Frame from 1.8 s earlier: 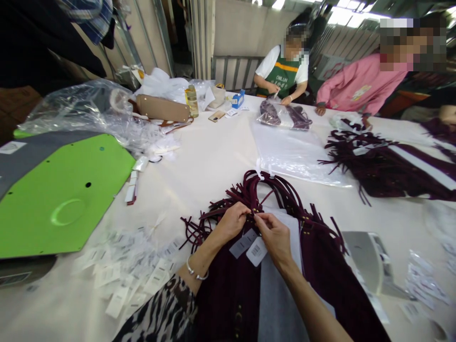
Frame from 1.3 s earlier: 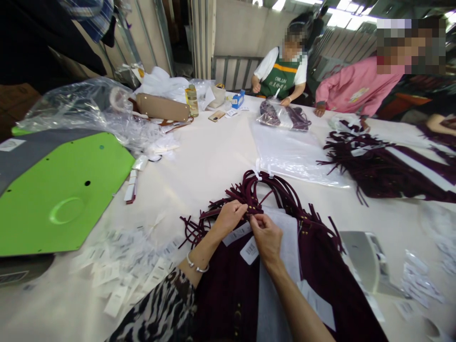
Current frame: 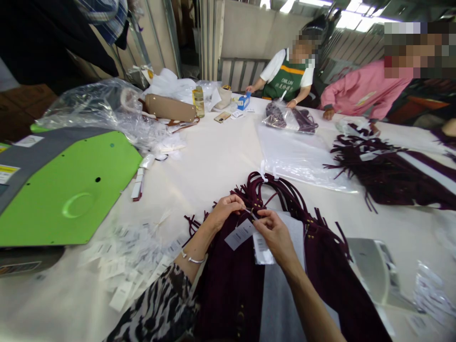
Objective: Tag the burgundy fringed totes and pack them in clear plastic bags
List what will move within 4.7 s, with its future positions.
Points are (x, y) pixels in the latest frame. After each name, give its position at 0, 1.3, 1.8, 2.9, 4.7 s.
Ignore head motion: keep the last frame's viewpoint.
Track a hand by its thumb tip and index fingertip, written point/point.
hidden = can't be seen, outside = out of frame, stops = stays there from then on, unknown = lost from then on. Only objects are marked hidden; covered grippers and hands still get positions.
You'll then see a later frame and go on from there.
burgundy fringed tote with white band: (279, 283) (279, 283) (279, 283) (279, 283) (293, 326)
white barcode hang tag: (262, 247) (251, 212) (253, 208) (251, 206) (241, 249)
left hand: (243, 207)/(243, 208) (241, 198)/(238, 199) (242, 201)/(238, 196) (242, 195)/(238, 191) (219, 276)/(210, 250)
right hand: (254, 220)/(256, 214) (251, 209)/(248, 201) (250, 204)/(250, 206) (255, 205)/(251, 205) outside

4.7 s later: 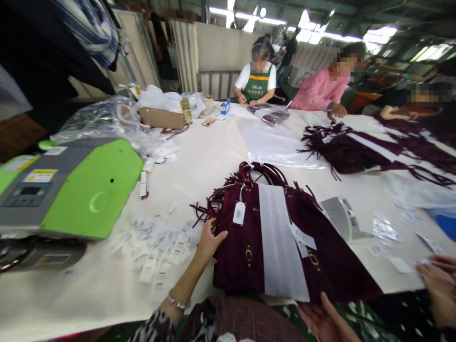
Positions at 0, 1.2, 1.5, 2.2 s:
burgundy fringed tote with white band: (278, 239) (215, 118) (211, 136) (204, 167)
stack of burgundy fringed totes: hidden (246, 213) (246, 213) (283, 225)
white barcode hang tag: (239, 213) hidden hidden (195, 158)
left hand: (226, 232)/(215, 221) (215, 244)/(218, 243) (218, 242)/(218, 240) (243, 223)/(241, 218)
right hand: (320, 290)/(308, 290) (224, 118)/(221, 116) unknown

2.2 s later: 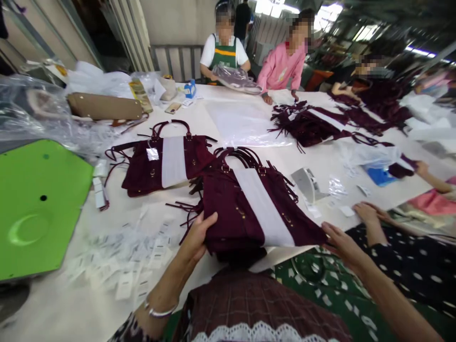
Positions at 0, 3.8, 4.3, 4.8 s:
burgundy fringed tote with white band: (172, 161) (172, 161) (167, 166) (198, 184)
white barcode hang tag: (152, 154) hidden (149, 154) (179, 170)
left hand: (219, 214)/(218, 208) (193, 209)/(186, 201) (187, 186)/(190, 174) (228, 200)/(229, 199)

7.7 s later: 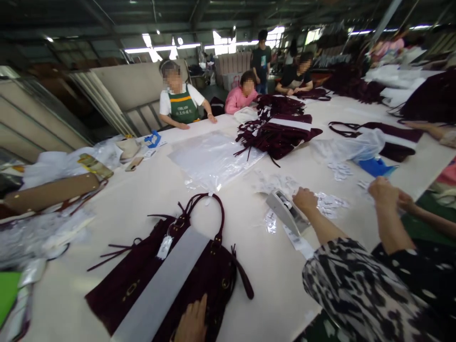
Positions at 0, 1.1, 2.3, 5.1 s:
burgundy fringed tote with white band: (165, 283) (113, 314) (113, 313) (155, 315)
white barcode hang tag: (165, 247) (168, 263) hidden (198, 299)
left hand: (192, 326)/(206, 297) (104, 327)/(115, 317) unknown
right hand: (295, 195)/(299, 191) (184, 329)/(184, 328) (185, 291)/(192, 275) unknown

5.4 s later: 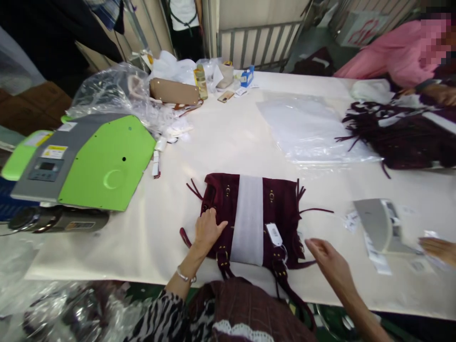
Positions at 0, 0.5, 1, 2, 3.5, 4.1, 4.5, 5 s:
white barcode hang tag: (274, 234) (276, 233) (275, 233) (276, 223) (276, 224) (280, 225) (285, 226) (280, 224)
left hand: (223, 219)/(217, 216) (217, 222)/(213, 221) (203, 222)/(202, 225) (220, 214)/(218, 201) (275, 227)/(276, 212) (278, 217)/(277, 214) (287, 219)/(290, 217) (284, 218)/(285, 215)
right hand: (307, 242)/(311, 244) (301, 229)/(298, 232) (295, 227)/(299, 227) (273, 222)/(277, 226) (292, 270)/(284, 258) (327, 256)/(326, 257) (301, 212)/(300, 210) (298, 234)/(301, 224)

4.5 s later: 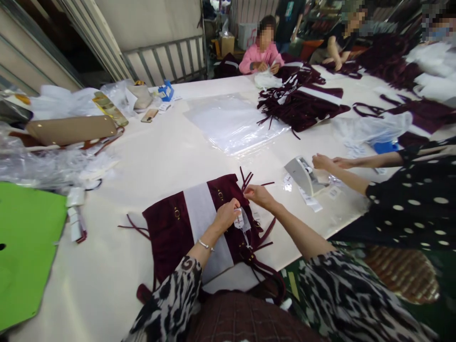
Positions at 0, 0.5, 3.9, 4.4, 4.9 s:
right hand: (247, 198)/(245, 197) (254, 217)/(254, 207) (325, 196)/(329, 192) (331, 196)/(332, 193) (333, 195)/(329, 193)

